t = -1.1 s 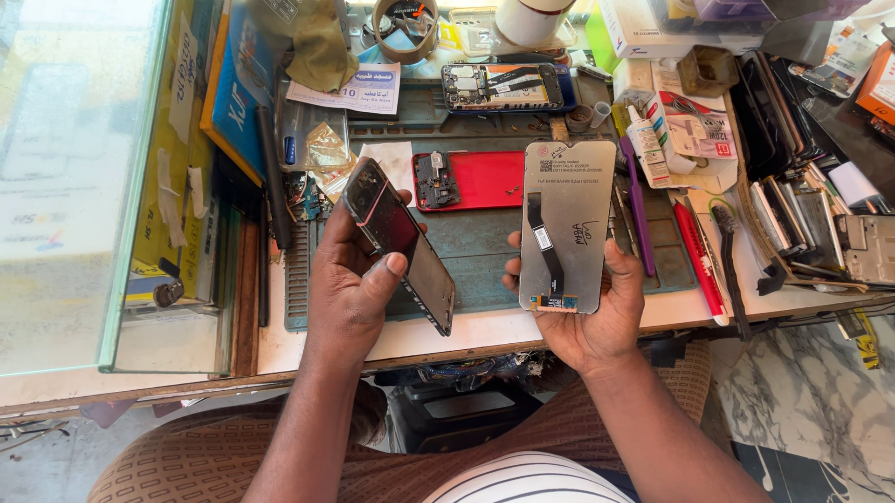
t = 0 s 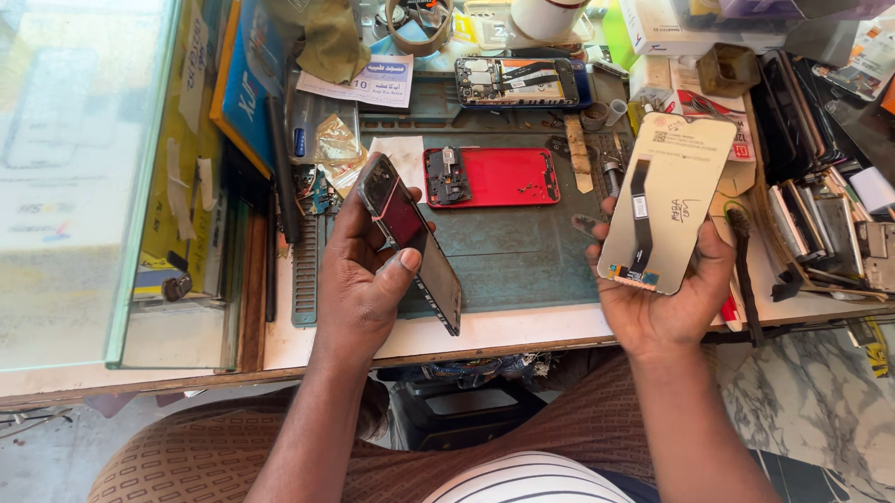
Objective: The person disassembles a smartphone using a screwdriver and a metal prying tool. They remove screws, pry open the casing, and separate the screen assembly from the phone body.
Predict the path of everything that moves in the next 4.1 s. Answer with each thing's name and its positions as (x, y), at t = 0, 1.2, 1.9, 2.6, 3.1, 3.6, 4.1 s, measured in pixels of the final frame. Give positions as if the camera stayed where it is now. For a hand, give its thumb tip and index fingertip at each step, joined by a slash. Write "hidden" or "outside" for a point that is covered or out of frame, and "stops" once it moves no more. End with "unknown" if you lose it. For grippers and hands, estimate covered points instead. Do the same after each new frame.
phone screen with flex cable: (666, 204) (647, 204) (646, 203) (647, 204) (648, 203) (664, 199) (627, 209)
right hand: (717, 224)/(646, 194) (700, 221)/(622, 190) (699, 221)/(622, 190) (698, 221)/(622, 191) (696, 217)/(630, 186) (675, 235)/(659, 189) (614, 264)/(673, 195)

